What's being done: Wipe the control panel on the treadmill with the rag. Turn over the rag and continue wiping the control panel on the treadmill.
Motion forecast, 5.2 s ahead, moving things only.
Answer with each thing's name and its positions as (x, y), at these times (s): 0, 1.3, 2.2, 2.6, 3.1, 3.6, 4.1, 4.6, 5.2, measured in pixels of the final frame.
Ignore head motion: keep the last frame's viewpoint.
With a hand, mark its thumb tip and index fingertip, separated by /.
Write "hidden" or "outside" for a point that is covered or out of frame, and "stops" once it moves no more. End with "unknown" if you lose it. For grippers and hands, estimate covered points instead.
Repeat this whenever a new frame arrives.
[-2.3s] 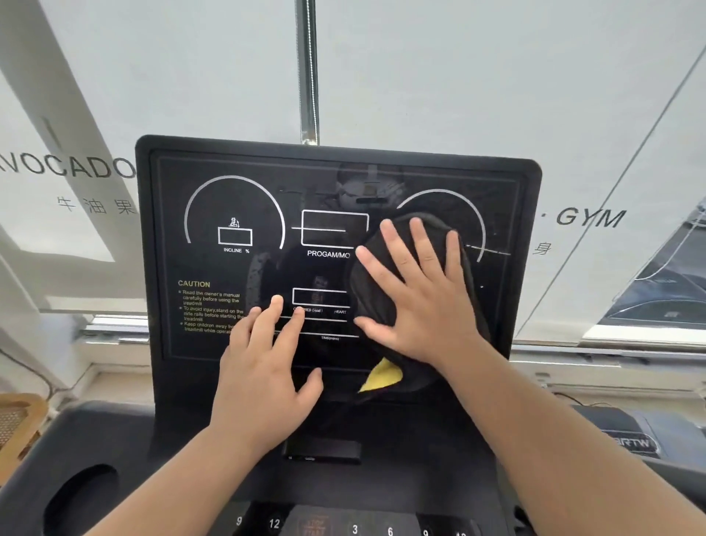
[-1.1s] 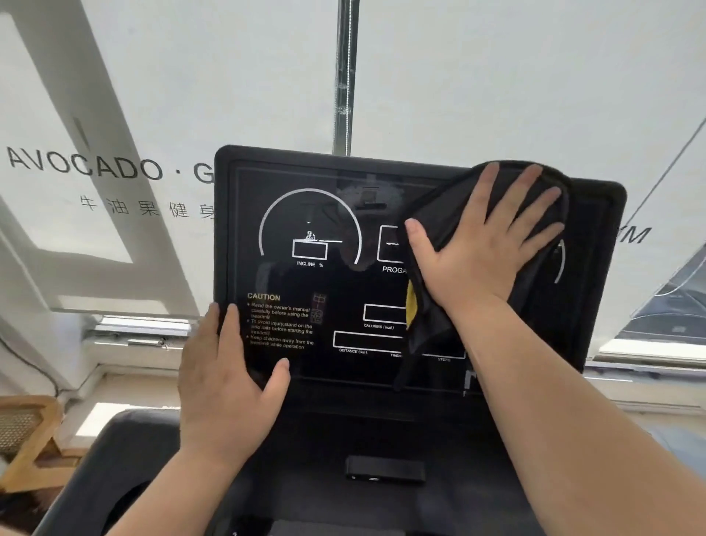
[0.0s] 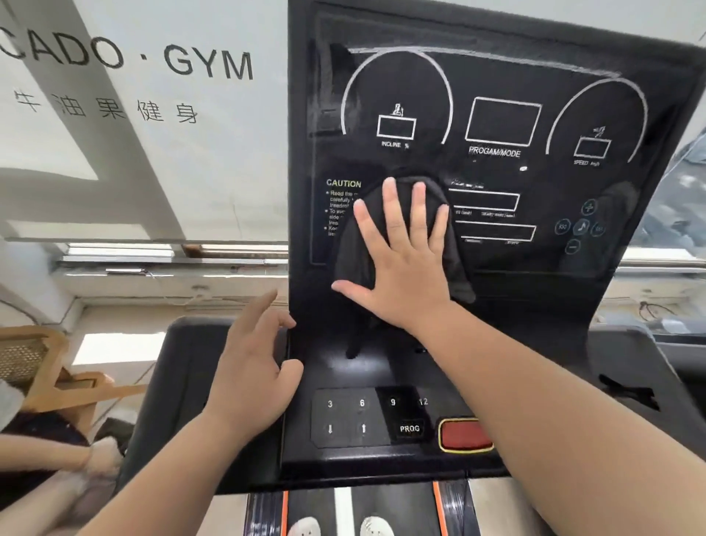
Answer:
yellow and black rag: (402, 254) (376, 382) (357, 417) (355, 429) (355, 432) (348, 411) (424, 415) (382, 429) (366, 426)
left hand: (287, 365)/(295, 330) (328, 345)/(332, 329) (298, 473)/(295, 473) (323, 365)/(305, 361) (305, 390)/(286, 378) (292, 370)/(295, 348) (290, 402)/(287, 362) (291, 398)/(292, 359) (285, 401)/(285, 361)
right hand: (337, 282)/(361, 202) (389, 346)/(409, 343) (396, 475)/(396, 444) (404, 358)/(398, 344) (403, 355)/(401, 349) (321, 396)/(343, 347) (370, 411)/(407, 358) (330, 467)/(352, 386) (306, 465)/(318, 391)

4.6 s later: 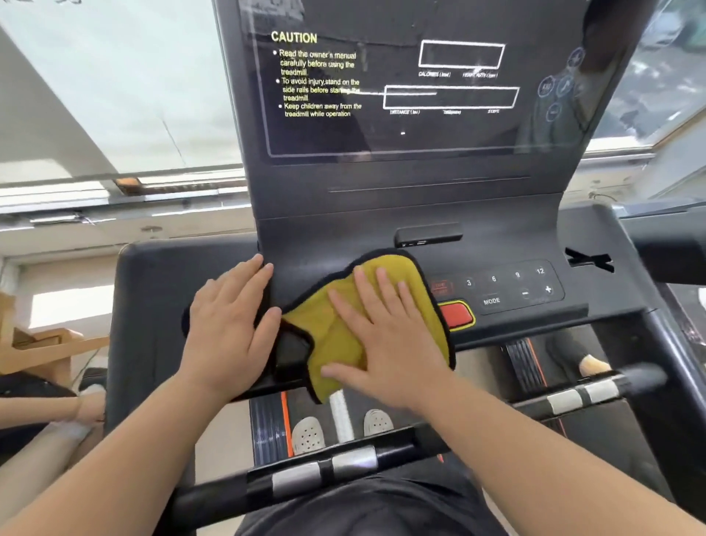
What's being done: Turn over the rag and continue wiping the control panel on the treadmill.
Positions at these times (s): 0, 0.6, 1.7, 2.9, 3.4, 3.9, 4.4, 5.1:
yellow and black rag: (370, 323) (354, 323) (476, 314) (545, 283) (539, 281) (536, 211) (571, 105) (552, 131)
left hand: (274, 307)/(267, 271) (268, 310)/(261, 274) (327, 317)/(319, 276) (426, 283)/(396, 249) (438, 269)/(402, 241) (469, 221)/(456, 169) (485, 152)/(476, 93) (507, 123)/(476, 78)
right hand: (324, 363)/(335, 289) (300, 365)/(301, 299) (427, 288)/(478, 257) (510, 265)/(531, 223) (504, 298)/(492, 246) (507, 196)/(535, 144) (523, 140)/(533, 58) (508, 180)/(500, 104)

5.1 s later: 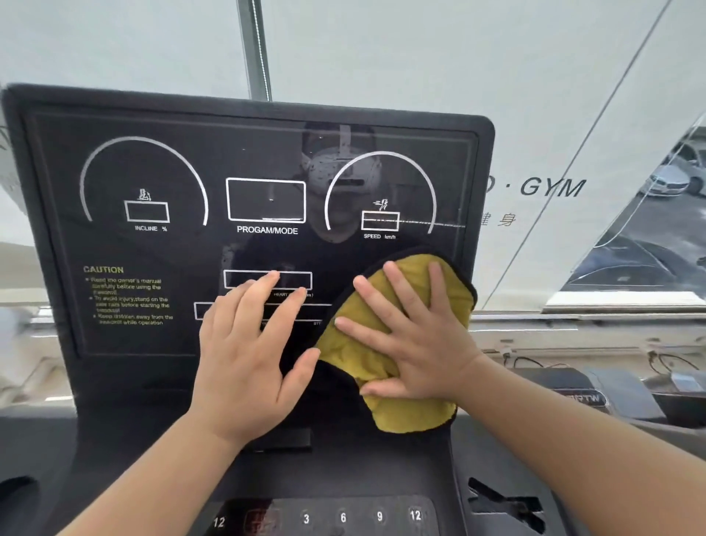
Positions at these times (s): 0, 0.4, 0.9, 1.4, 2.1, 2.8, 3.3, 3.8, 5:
yellow and black rag: (406, 338) (419, 197) (399, 336) (393, 201) (350, 197) (381, 238) (358, 343) (333, 411) (337, 395)
left hand: (311, 340)/(292, 292) (301, 334)/(280, 286) (289, 326)/(269, 277) (271, 320)/(240, 270) (233, 326)/(212, 283) (232, 336)/(211, 288) (229, 366)/(207, 318) (213, 440)/(197, 391) (159, 440)/(155, 373)
right hand: (361, 386)/(341, 310) (360, 226)/(375, 122) (347, 371)/(338, 292) (307, 191)/(368, 89) (265, 179)/(341, 87) (307, 221)/(374, 144) (303, 373)/(307, 298) (289, 416)/(283, 360) (297, 360)/(359, 318)

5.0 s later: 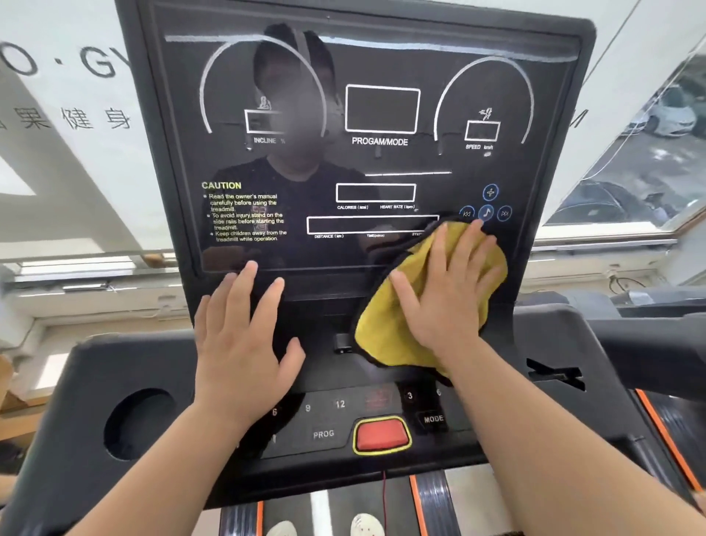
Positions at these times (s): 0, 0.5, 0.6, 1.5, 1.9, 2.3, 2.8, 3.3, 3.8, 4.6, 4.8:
yellow and black rag: (432, 296) (384, 247) (404, 257) (416, 213) (381, 129) (381, 214) (320, 94) (365, 106) (346, 117) (272, 95) (297, 98)
left hand: (289, 341)/(272, 286) (276, 305)/(252, 250) (274, 299)/(250, 243) (241, 246)/(207, 195) (234, 246)/(204, 196) (220, 243)/(188, 191) (207, 242)/(179, 186) (202, 261)/(177, 189) (176, 263)/(172, 189) (170, 271)/(159, 239) (171, 283)/(158, 253)
right hand: (397, 268)/(443, 231) (315, 267)/(324, 199) (346, 277)/(358, 210) (356, 231)/(372, 149) (299, 131)/(350, 31) (323, 233)/(339, 150) (236, 80)/outside (288, 55)/outside (287, 104)/(324, 12) (218, 134)/(202, 23) (213, 120)/outside

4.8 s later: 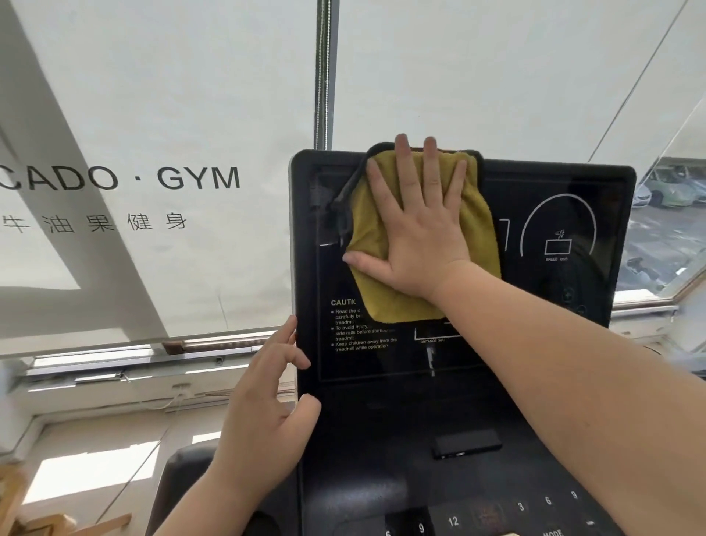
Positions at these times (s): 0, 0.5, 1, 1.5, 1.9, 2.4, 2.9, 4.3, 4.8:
yellow and black rag: (419, 232) (393, 304) (369, 344) (411, 407) (382, 431) (404, 443) (475, 380) (411, 325) (424, 272)
left hand: (304, 398)/(310, 373) (306, 407)/(310, 384) (290, 409)/(277, 360) (337, 424)/(305, 355) (328, 429)/(302, 359) (351, 437)/(307, 363) (363, 422)/(326, 361) (333, 381)/(295, 320) (310, 377)/(282, 320)
right hand: (346, 250)/(372, 164) (346, 341)/(332, 271) (304, 367)/(320, 290) (368, 420)/(371, 363) (337, 448)/(339, 387) (339, 465)/(359, 393) (413, 368)/(446, 316) (359, 341)/(350, 288) (373, 246)/(403, 197)

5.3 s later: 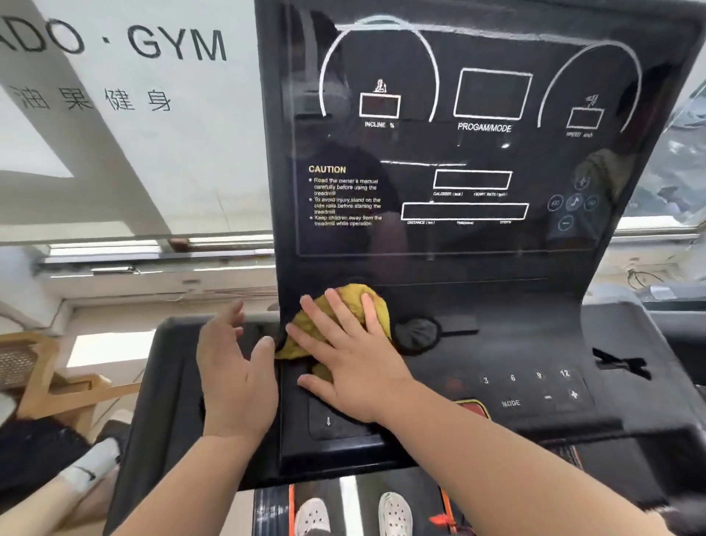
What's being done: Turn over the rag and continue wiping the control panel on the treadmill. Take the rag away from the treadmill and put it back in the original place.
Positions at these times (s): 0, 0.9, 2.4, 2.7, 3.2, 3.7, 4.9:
yellow and black rag: (347, 329) (421, 480) outside outside hidden hidden hidden
left hand: (261, 339)/(242, 300) (388, 452)/(379, 419) outside outside unknown
right hand: (301, 374)/(293, 323) (433, 489)/(414, 478) outside unknown

